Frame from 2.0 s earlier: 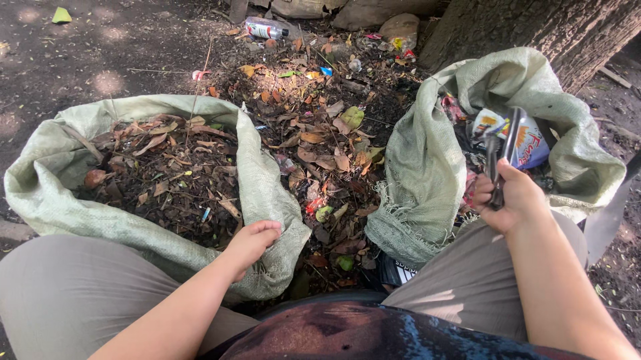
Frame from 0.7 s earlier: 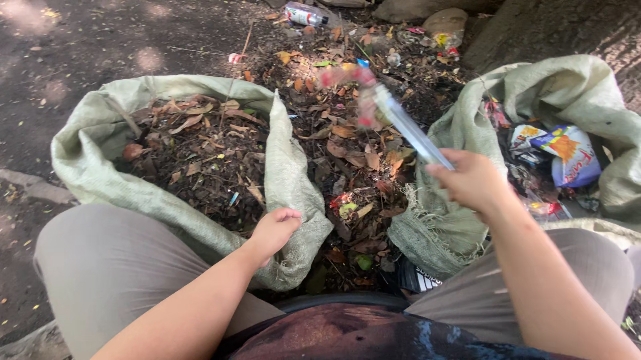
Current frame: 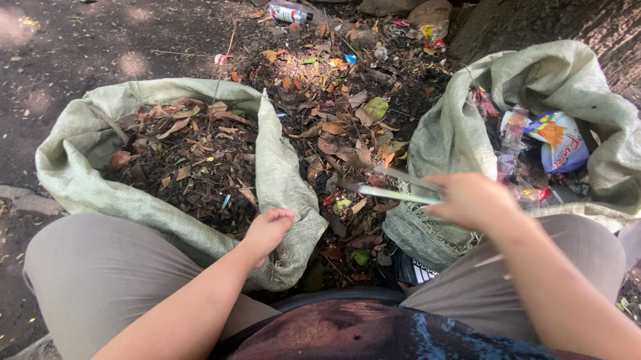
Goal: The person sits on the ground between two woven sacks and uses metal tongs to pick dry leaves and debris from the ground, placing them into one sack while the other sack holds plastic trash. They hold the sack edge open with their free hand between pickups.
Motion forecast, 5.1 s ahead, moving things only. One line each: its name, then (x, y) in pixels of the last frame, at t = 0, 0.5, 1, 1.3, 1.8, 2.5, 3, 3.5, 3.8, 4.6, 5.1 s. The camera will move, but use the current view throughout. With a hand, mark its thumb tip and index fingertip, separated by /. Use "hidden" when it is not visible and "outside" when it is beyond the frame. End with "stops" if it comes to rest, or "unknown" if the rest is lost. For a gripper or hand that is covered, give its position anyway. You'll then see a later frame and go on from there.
metal tongs: (399, 187) (395, 159) (525, 116) (600, 123) (373, 200) (384, 192) (408, 176) (521, 117) (608, 145) (445, 161) (358, 176)
muddy brown plastic scrap: (335, 172) (330, 150) (455, 75) (539, 96) (510, 120) stops
red foil wrapper: (332, 201) (332, 201) (332, 201) (332, 201) (332, 201) (332, 194) (344, 152) (447, 69) (556, 87) (520, 151) (520, 151)
left hand: (291, 221)/(294, 218) (291, 219)/(294, 215) (293, 221)/(295, 216) (295, 221)/(298, 216) (294, 220)/(296, 216) (296, 220)/(298, 216) (293, 221)/(295, 217) (293, 224)/(295, 219) (290, 227)/(294, 225) (279, 220)/(282, 214) (257, 206)/(245, 199)
right hand: (432, 212)/(431, 180) (423, 184)/(422, 159) (538, 167)/(556, 143) (585, 169)/(631, 159) (417, 204)/(392, 186) (424, 209)/(410, 188) (442, 209)/(440, 184) (532, 177)/(547, 154) (601, 203)/(634, 186) (461, 198)/(488, 167) (393, 188)/(383, 171)

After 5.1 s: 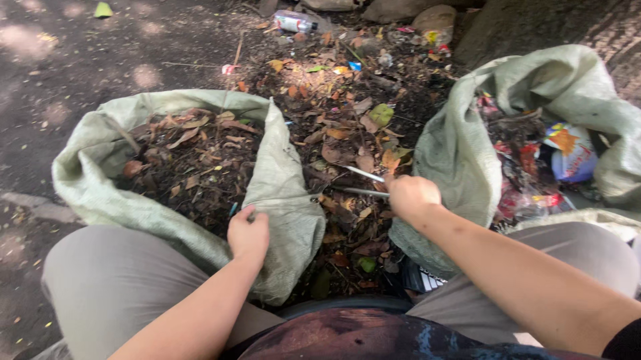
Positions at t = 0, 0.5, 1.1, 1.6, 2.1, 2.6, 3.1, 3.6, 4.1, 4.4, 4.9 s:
metal tongs: (363, 183) (408, 159) (382, 168) (407, 169) (368, 118) (270, 167) (395, 158) (376, 186) (401, 157) (345, 121) (249, 142)
yellow snack wrapper: hidden hidden hidden hidden hidden hidden hidden hidden (369, 175) (312, 141) (214, 178)
clump of dry brown leaves: (343, 150) (385, 135) (374, 139) (372, 140) (313, 77) (198, 148) (205, 149) stops
left hand: (263, 214)/(251, 207) (261, 214)/(248, 209) (270, 215)/(258, 206) (305, 230)/(305, 205) (309, 248)/(290, 212) (293, 285)/(260, 238) (286, 247)/(288, 234) (271, 275)/(272, 277) (315, 240)/(289, 208) (313, 232)/(288, 189) (312, 248)/(307, 201)
right hand: (398, 195)/(388, 177) (427, 186)/(432, 183) (390, 184)/(408, 196) (414, 174)/(412, 189) (380, 128)/(370, 143) (291, 188)/(313, 173) (406, 183)/(442, 176) (385, 201)/(406, 199) (423, 173)/(435, 181) (373, 146)/(389, 155) (274, 166)/(298, 154)

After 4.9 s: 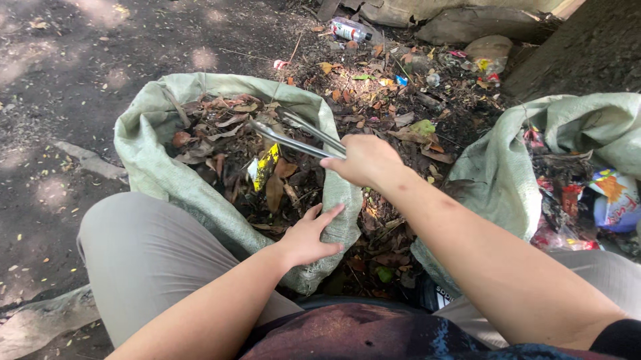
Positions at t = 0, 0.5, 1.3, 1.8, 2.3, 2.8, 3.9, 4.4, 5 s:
metal tongs: (302, 138) (299, 184) (583, 173) (530, 192) (404, 231) (411, 220) (302, 140) (235, 166) (393, 181)
yellow snack wrapper: (263, 166) (263, 166) (591, 127) (589, 186) stops
clump of dark and green leaves: hidden hidden hidden hidden (388, 220) (385, 201) (235, 138) (194, 152) (210, 161)
left hand: (339, 251)/(342, 204) (341, 252)/(337, 211) (341, 259)/(346, 215) (340, 258)/(344, 215) (340, 258)/(344, 217) (339, 257)/(343, 216) (281, 267)/(271, 262) (273, 271)/(266, 265) (307, 240)/(303, 238)
right hand: (323, 165)/(345, 158) (329, 212)/(354, 193) (566, 184)/(547, 191) (528, 196)/(497, 203) (429, 250)/(456, 241) (424, 240)/(447, 245) (309, 162)/(330, 176) (257, 192)/(277, 175) (394, 202)/(428, 199)

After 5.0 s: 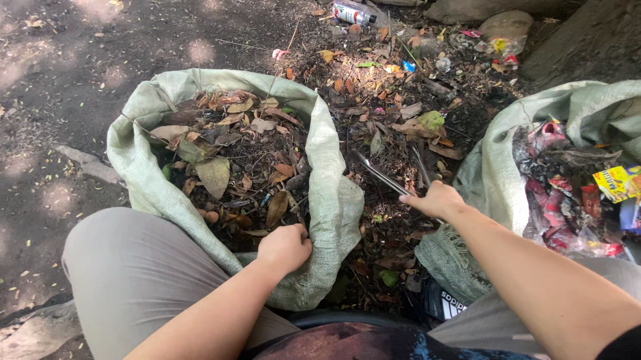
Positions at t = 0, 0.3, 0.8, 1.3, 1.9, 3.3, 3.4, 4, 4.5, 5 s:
metal tongs: (399, 176) (397, 162) (421, 175) (288, 203) (340, 163) (428, 185) (431, 181) (296, 132) (385, 120) (377, 165)
clump of dark leaf debris: (386, 150) (385, 137) (399, 142) (241, 176) (242, 214) (242, 214) (242, 214) hidden hidden hidden
clump of brown and yellow leaves: hidden hidden hidden hidden (405, 145) (412, 149) (415, 144) (217, 153) (196, 153) (196, 153)
clump of reddish dry leaves: hidden hidden hidden hidden hidden hidden hidden hidden (387, 131) (366, 128)
left hand: (307, 242)/(303, 240) (307, 245)/(304, 241) (320, 241)/(318, 236) (338, 268)/(322, 245) (327, 282)/(322, 268) (327, 273)/(317, 259) (325, 273)/(314, 256) (333, 258)/(317, 229) (325, 256)/(325, 239) (319, 261)/(316, 255)
right hand: (399, 199)/(436, 194) (398, 186)/(417, 191) (434, 200)/(437, 206) (321, 231)/(328, 214) (371, 203)/(377, 198) (435, 200)/(437, 209) (437, 196)/(439, 204) (316, 172)/(324, 175) (394, 169)/(405, 168) (385, 189)/(399, 195)

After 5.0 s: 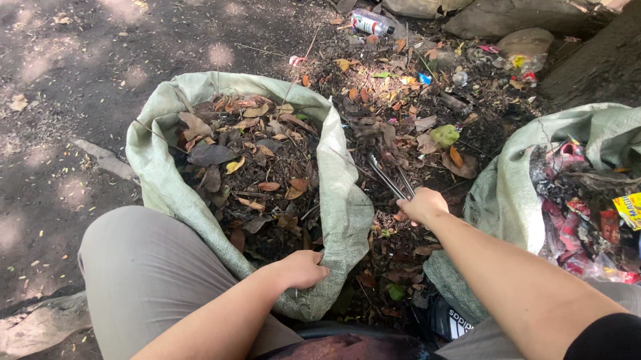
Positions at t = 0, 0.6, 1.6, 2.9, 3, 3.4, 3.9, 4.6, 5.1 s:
metal tongs: (391, 178) (439, 159) (457, 172) (457, 155) (429, 162) (419, 191) (392, 209) (430, 212) (435, 170)
clump of reddish dry leaves: (381, 140) (425, 121) (261, 174) stops
left hand: (327, 272)/(323, 265) (331, 267)/(324, 257) (330, 273)/(323, 266) (329, 273)/(325, 268) (328, 273)/(324, 268) (314, 284)/(312, 283) (313, 290)/(309, 290) stops
right hand: (398, 203)/(411, 209) (446, 184)/(445, 192) (452, 187)/(471, 209) (467, 176)/(497, 192) (437, 180)/(460, 197) (447, 210)/(475, 208) (409, 237)/(430, 200) (447, 236)/(467, 212) (454, 193)/(460, 180)

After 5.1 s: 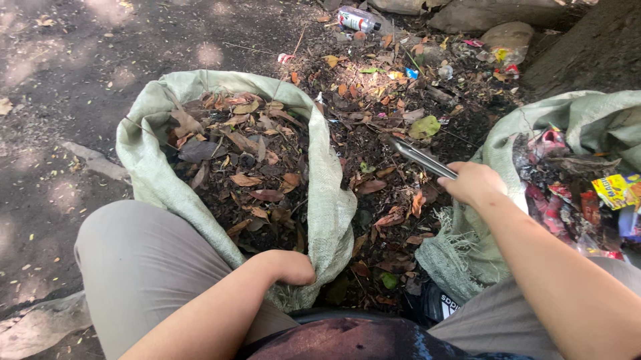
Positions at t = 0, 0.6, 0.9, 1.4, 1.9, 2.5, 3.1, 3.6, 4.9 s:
metal tongs: (423, 160) (446, 155) (551, 169) (429, 193) (409, 190) (426, 166) (285, 156) (403, 175) (391, 173)
small grey plastic scrap: (389, 140) (422, 123) (615, 146) hidden hidden hidden hidden hidden hidden
clump of dry leaves and twigs: (391, 198) (391, 198) (391, 198) (391, 198) (397, 183) (395, 145) (234, 163) (249, 173) (249, 173)
left hand: (307, 282)/(302, 281) (309, 281)/(305, 281) (308, 280)/(305, 279) (308, 279)/(305, 279) (308, 280)/(303, 281) (308, 277)/(306, 278) (323, 261)/(312, 249) (299, 212)/(297, 217) (306, 213)/(295, 221)
right hand: (441, 181)/(447, 169) (454, 188)/(454, 182) (538, 170)/(514, 174) (420, 209)/(458, 220) (414, 215)/(432, 210) (428, 176)/(423, 185) (299, 185)/(315, 192) (424, 185)/(413, 198) (402, 192)/(426, 196)

